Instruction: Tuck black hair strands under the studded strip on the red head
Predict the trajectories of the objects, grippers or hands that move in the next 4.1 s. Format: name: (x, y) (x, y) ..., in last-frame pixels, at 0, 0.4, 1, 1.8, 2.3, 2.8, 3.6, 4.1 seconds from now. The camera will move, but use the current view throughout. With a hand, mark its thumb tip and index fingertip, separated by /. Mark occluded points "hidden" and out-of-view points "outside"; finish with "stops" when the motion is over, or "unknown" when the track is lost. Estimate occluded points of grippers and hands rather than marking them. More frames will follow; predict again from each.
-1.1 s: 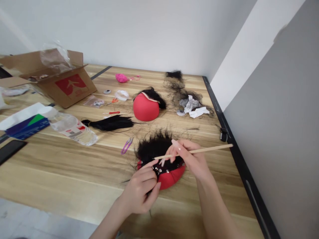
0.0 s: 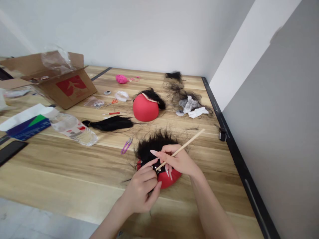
left hand: (158, 182)/(157, 194) (159, 182)/(157, 195) (162, 188)/(161, 200) stops
right hand: (155, 155)/(162, 165) (159, 149)/(158, 161) (153, 153)/(160, 164) (154, 158)/(157, 165) (154, 158)/(158, 166) (155, 158)/(157, 165) (154, 154)/(159, 164) (154, 155)/(158, 164)

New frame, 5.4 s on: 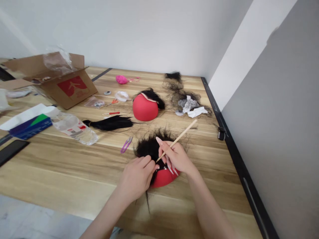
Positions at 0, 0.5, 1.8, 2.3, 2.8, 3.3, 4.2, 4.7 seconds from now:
long wooden stick tool: (176, 141) (177, 141) (176, 141) (176, 141) (173, 139) (164, 135) (156, 134) (156, 134)
left hand: (156, 166)/(152, 172) (154, 173)/(151, 179) (157, 180)/(152, 194) (156, 178)/(151, 191) (157, 178)/(151, 192) stops
right hand: (159, 142)/(159, 156) (159, 141)/(160, 156) (157, 146)/(162, 155) (160, 155)/(161, 156) (158, 151)/(159, 154) (153, 148)/(155, 151) (152, 146)/(150, 151) (150, 147)/(153, 153)

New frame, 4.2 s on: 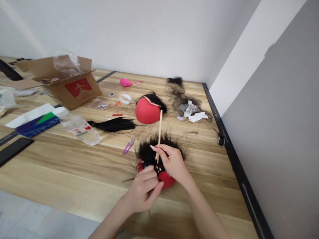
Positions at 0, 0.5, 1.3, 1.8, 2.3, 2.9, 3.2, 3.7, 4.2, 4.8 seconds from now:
long wooden stick tool: (159, 137) (160, 137) (163, 137) (163, 137) (160, 138) (168, 136) (176, 134) (194, 175) (180, 198) (198, 173)
left hand: (160, 181)/(155, 195) (160, 181)/(154, 195) (160, 182)/(156, 195) (159, 181)/(155, 194) (160, 181)/(156, 195) (159, 183)/(155, 196) (156, 182)/(155, 194) (144, 178)/(150, 184) (141, 181)/(147, 193) (137, 179)/(141, 196)
right hand: (155, 148)/(153, 153) (153, 149)/(156, 156) (157, 148)/(157, 155) (155, 149)/(158, 155) (156, 149)/(158, 157) (159, 145)/(162, 148) (167, 141)/(168, 147) (164, 162)/(157, 153) (154, 173)/(143, 180) (172, 154)/(166, 155)

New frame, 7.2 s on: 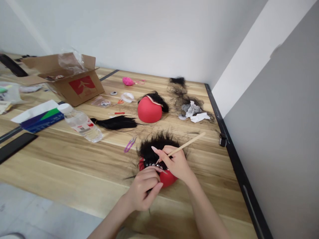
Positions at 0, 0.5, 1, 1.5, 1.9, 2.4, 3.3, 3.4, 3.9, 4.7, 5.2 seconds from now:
long wooden stick tool: (180, 148) (181, 150) (181, 148) (181, 149) (183, 155) (189, 154) (191, 159) (191, 159) (190, 157) stops

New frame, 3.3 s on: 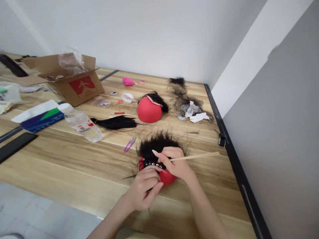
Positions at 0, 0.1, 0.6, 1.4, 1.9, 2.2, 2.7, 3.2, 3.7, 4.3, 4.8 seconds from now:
long wooden stick tool: (189, 157) (189, 157) (189, 156) (188, 155) (188, 154) (189, 156) (187, 152) (185, 151) (189, 153) stops

